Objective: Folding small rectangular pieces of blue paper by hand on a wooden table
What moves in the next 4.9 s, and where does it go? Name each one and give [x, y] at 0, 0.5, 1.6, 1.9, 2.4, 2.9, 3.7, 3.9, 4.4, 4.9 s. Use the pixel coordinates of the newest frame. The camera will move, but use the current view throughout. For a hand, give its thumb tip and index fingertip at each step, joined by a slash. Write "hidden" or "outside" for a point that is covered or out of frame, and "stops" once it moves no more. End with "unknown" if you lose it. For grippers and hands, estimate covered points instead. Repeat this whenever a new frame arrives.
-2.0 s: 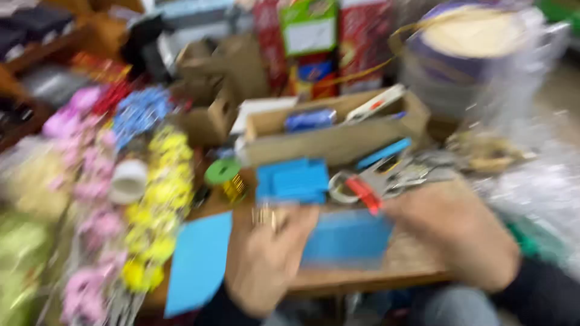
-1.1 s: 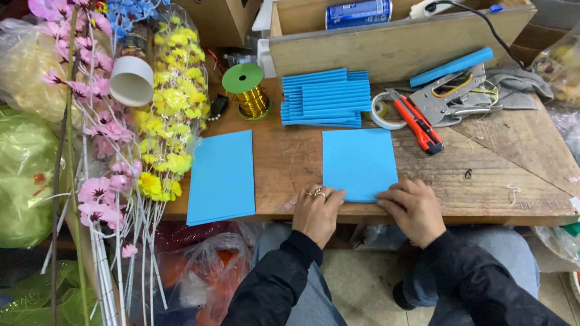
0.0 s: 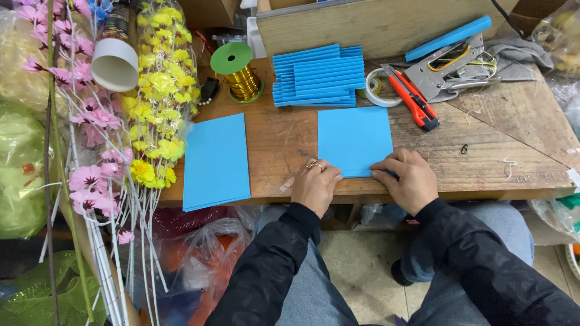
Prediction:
blue paper sheet: [354, 142] [355, 141] [355, 142] [355, 142] [355, 144] [355, 143] [357, 144] [357, 144] [357, 145] [308, 169]
left hand: [341, 175]/[338, 175] [341, 177]/[338, 178] [355, 205]/[345, 175] [353, 206]/[346, 174] [351, 214]/[346, 177] [347, 215]/[346, 176] [398, 228]/[387, 175] [382, 232]/[369, 176] [337, 219]/[322, 193] [313, 201]/[309, 194]
right hand: [378, 171]/[375, 168] [362, 189]/[354, 178] [361, 190]/[357, 171] [392, 185]/[388, 167] [353, 195]/[353, 173] [360, 198]/[359, 174] [395, 193]/[390, 176] [394, 192]/[390, 173] [388, 193]/[389, 171] [390, 214]/[389, 190]

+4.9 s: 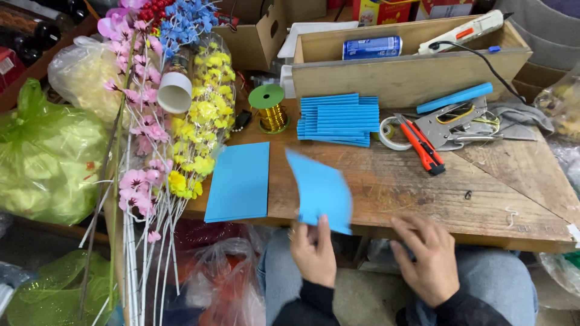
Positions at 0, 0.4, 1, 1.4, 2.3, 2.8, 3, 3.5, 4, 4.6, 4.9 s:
blue paper sheet: [322, 192] [347, 183] [340, 181] [350, 181] [353, 179] stops
left hand: [323, 221]/[320, 215] [354, 213]/[361, 198] [350, 214]/[351, 212] [356, 214]/[357, 210] [347, 208]/[349, 205] [348, 208]/[347, 207] [348, 210]/[347, 209] [367, 234]/[353, 205] [371, 239]/[353, 205] [367, 242]/[353, 204] [366, 240]/[352, 204]
right hand: [393, 243]/[393, 220] [397, 228]/[395, 210] [368, 221]/[368, 207] [379, 212]/[378, 207] [377, 202]/[374, 199] [376, 209]/[377, 204] [375, 210]/[378, 205] [373, 214]/[373, 207] [375, 222]/[367, 205] [361, 224]/[358, 207] [372, 222]/[365, 207]

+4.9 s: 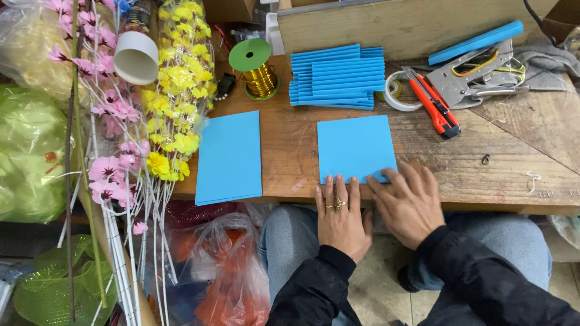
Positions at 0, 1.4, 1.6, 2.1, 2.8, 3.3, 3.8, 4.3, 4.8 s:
blue paper sheet: [356, 149] [343, 167] [345, 172] [350, 141] [359, 155] stops
left hand: [370, 215]/[354, 178] [332, 205]/[337, 206] [338, 199]/[336, 207] [340, 177]/[345, 177] [345, 190]/[354, 183] [350, 185]/[350, 181] [350, 187]/[350, 183] [343, 195]/[351, 185] [328, 191]/[339, 187]
right hand: [376, 197]/[369, 181] [382, 221]/[371, 204] [374, 236]/[364, 217] [414, 204]/[411, 190] [387, 184]/[385, 178] [387, 179]/[388, 173] [388, 179]/[386, 174] [373, 193]/[362, 185] [375, 190]/[358, 186]

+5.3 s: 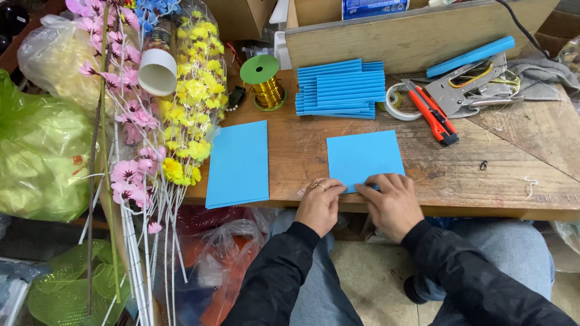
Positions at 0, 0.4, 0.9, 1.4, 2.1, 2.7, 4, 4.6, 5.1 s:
blue paper sheet: [364, 161] [363, 161] [364, 161] [364, 160] [365, 161] [366, 163] [377, 168] [359, 165] [360, 164]
left hand: [334, 199]/[344, 192] [320, 189]/[334, 185] [335, 188]/[337, 185] [341, 189]/[338, 184] [340, 189]/[337, 184] [358, 222]/[339, 186] [343, 194]/[346, 190] [345, 197]/[352, 191] [352, 191]/[351, 187]
right hand: [368, 200]/[358, 190] [349, 191]/[348, 189] [348, 193]/[349, 190] [350, 201]/[348, 189] [406, 197]/[402, 183] [406, 198]/[403, 185] [412, 212]/[408, 201] [387, 195]/[386, 189] [385, 186]/[384, 179]

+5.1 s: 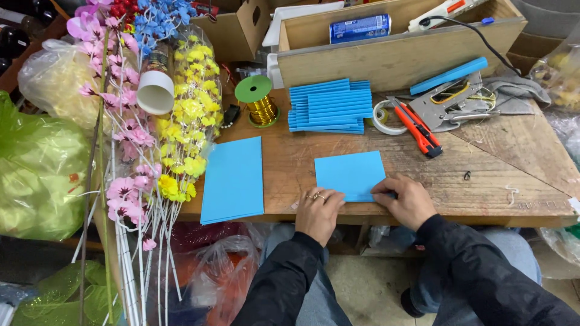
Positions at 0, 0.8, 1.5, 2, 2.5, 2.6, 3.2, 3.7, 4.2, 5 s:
blue paper sheet: [351, 177] [350, 178] [351, 179] [351, 178] [350, 180] [351, 181] [351, 181] [321, 207] [344, 173] [349, 184]
left hand: [344, 203]/[343, 198] [342, 205]/[340, 202] [360, 227]/[346, 202] [359, 228]/[347, 201] [392, 238]/[377, 199] [379, 245]/[366, 200] [343, 234]/[324, 203] [326, 220]/[329, 219] [331, 195]/[342, 176] [341, 208]/[343, 202]
right hand: [375, 197]/[374, 191] [378, 201]/[376, 195] [362, 213]/[361, 200] [376, 214]/[371, 201] [391, 216]/[383, 199] [391, 213]/[384, 197] [395, 212]/[390, 195] [364, 247]/[353, 226] [394, 205]/[397, 187] [380, 202]/[377, 195]

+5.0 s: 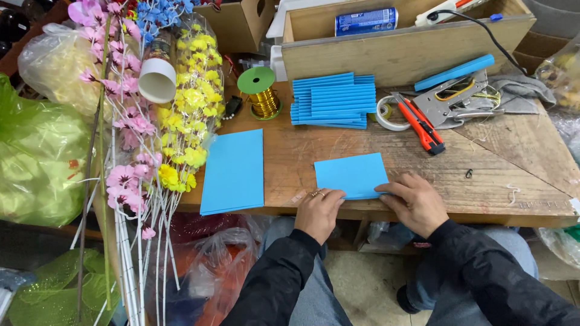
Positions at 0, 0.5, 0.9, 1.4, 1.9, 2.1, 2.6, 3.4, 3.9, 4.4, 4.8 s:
blue paper sheet: [351, 177] [350, 173] [348, 173] [350, 173] [350, 173] [350, 172] [351, 173] [352, 174] [341, 192] [339, 155] [350, 177]
left hand: [342, 202]/[344, 196] [336, 200]/[343, 193] [339, 198]/[339, 195] [340, 197]/[340, 196] [351, 206]/[343, 192] [352, 213]/[347, 191] [353, 213]/[346, 191] [333, 221]/[322, 196] [343, 209]/[348, 215] [314, 166]/[311, 161] [352, 196]/[356, 187]
right hand: [382, 196]/[378, 189] [374, 195]/[372, 188] [373, 191]/[372, 187] [375, 191]/[372, 188] [369, 202]/[363, 191] [358, 209]/[355, 193] [389, 203]/[385, 195] [390, 203]/[386, 194] [380, 221]/[376, 205] [415, 194]/[414, 177] [372, 200]/[367, 190]

